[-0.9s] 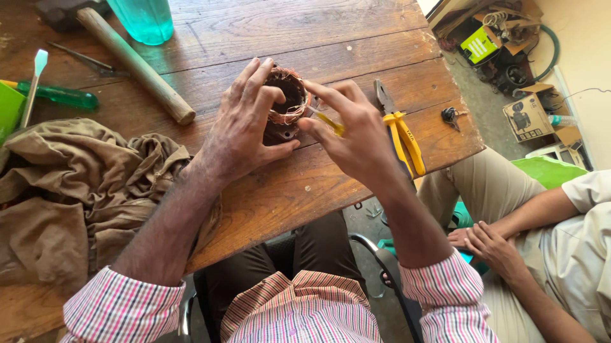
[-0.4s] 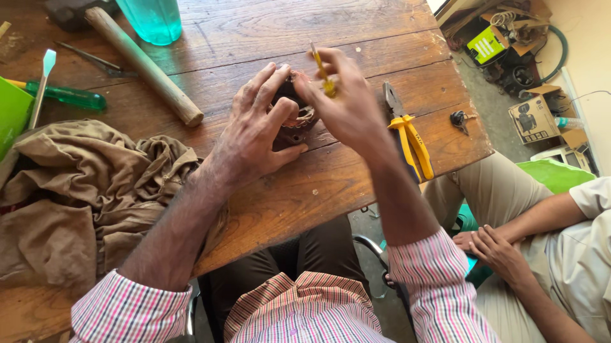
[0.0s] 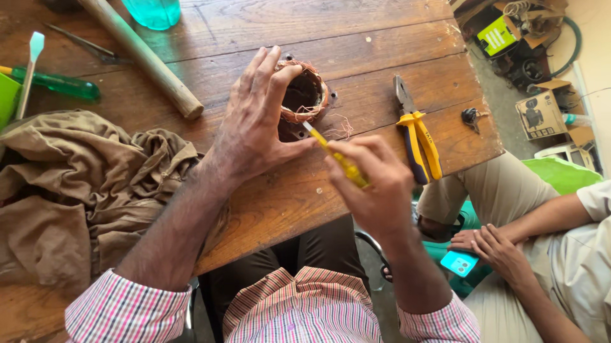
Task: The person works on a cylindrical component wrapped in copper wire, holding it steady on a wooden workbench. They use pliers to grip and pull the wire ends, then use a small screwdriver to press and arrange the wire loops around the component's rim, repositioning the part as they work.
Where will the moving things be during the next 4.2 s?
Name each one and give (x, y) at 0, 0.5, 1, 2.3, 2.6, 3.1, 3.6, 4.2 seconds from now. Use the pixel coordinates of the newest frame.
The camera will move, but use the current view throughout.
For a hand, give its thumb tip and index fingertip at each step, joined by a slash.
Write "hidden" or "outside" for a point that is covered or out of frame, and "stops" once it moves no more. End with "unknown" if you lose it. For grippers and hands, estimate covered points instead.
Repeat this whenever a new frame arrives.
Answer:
small yellow screwdriver: (338, 158) (323, 136) (333, 138) (312, 129) (305, 117) (345, 138) (320, 137) (293, 139)
left hand: (316, 144)/(295, 67) (318, 141)/(293, 63) (314, 151)/(291, 63) (315, 141)/(289, 56) (315, 145)/(293, 57) (299, 120)/(290, 113) (278, 85)/(277, 84) (291, 76)/(285, 78)
right hand: (330, 161)/(334, 139) (323, 156)/(326, 133) (321, 148)/(320, 130) (310, 133)/(301, 142) (313, 125)/(309, 125) (331, 141)/(331, 125) (305, 136)/(304, 115) (294, 147)/(293, 130)

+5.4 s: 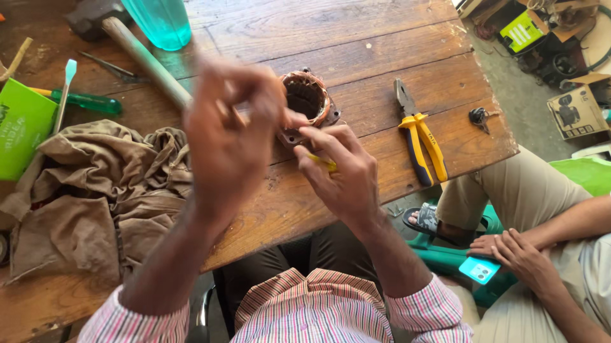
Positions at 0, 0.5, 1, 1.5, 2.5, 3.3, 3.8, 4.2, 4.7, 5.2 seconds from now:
small yellow screwdriver: (323, 161) (351, 132) (355, 168) (319, 9) (318, 3) (375, 62) (357, 55) (346, 142) (369, 150) (370, 151)
left hand: (272, 91)/(265, 86) (295, 154)/(306, 81) (313, 149)/(304, 95) (315, 144)/(298, 90) (319, 144)/(299, 102) (323, 146)/(296, 88) (328, 151)/(296, 98) (322, 154)/(301, 94) (315, 153)/(296, 91) (319, 150)/(297, 93)
right hand: (300, 154)/(304, 129) (342, 109)/(321, 119) (336, 156)/(321, 164) (300, 5)/(290, 20) outside/(278, 8) (358, 32)/(339, 57) (338, 47)/(350, 34) (324, 136)/(329, 120) (348, 137)/(349, 123) (303, 140)/(311, 136)

